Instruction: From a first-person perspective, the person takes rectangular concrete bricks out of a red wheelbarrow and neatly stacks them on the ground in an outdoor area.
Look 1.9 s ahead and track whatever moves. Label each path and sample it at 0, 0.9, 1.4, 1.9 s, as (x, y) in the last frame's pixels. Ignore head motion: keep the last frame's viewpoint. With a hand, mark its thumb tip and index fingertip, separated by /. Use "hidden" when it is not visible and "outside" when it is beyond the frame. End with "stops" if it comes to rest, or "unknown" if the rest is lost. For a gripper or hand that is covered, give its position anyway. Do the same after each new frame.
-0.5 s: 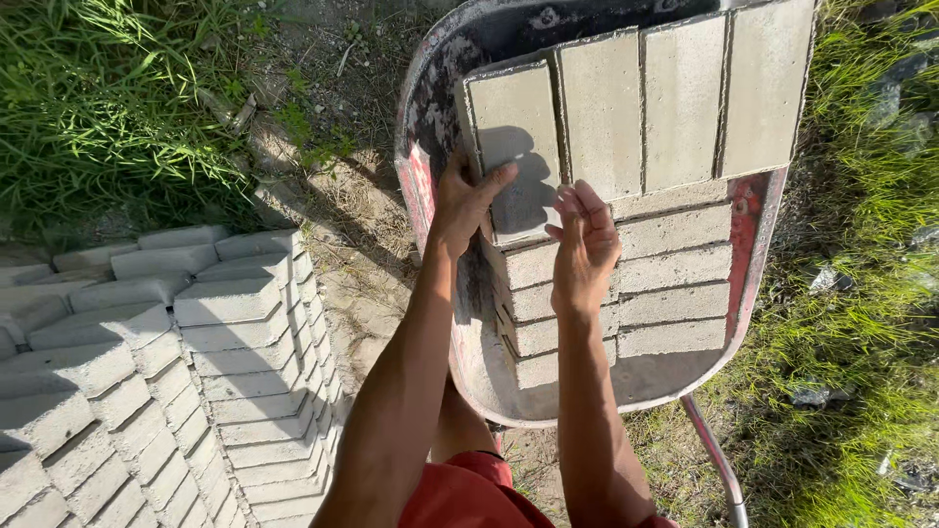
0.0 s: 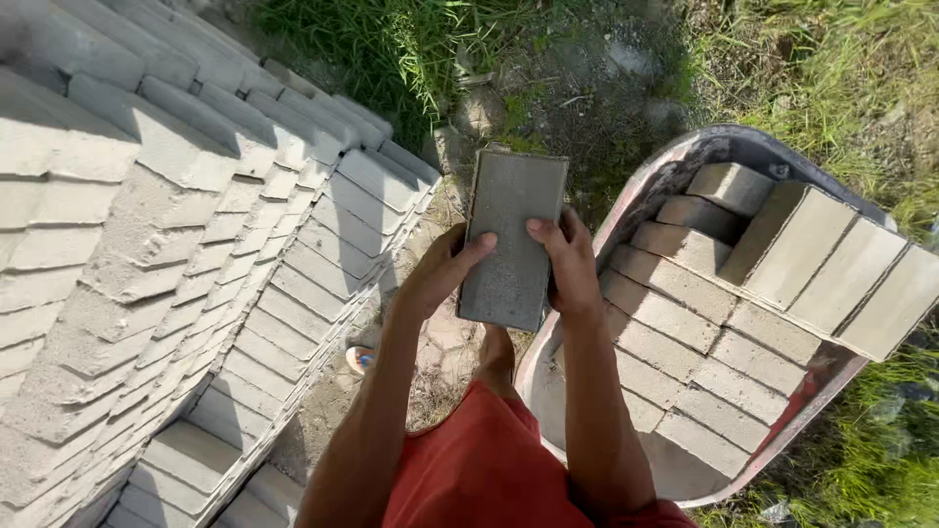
gray rectangular concrete brick: (512, 239) outside outside outside
left hand: (501, 231)/(493, 228) outside outside outside
right hand: (526, 216)/(534, 196) outside outside outside

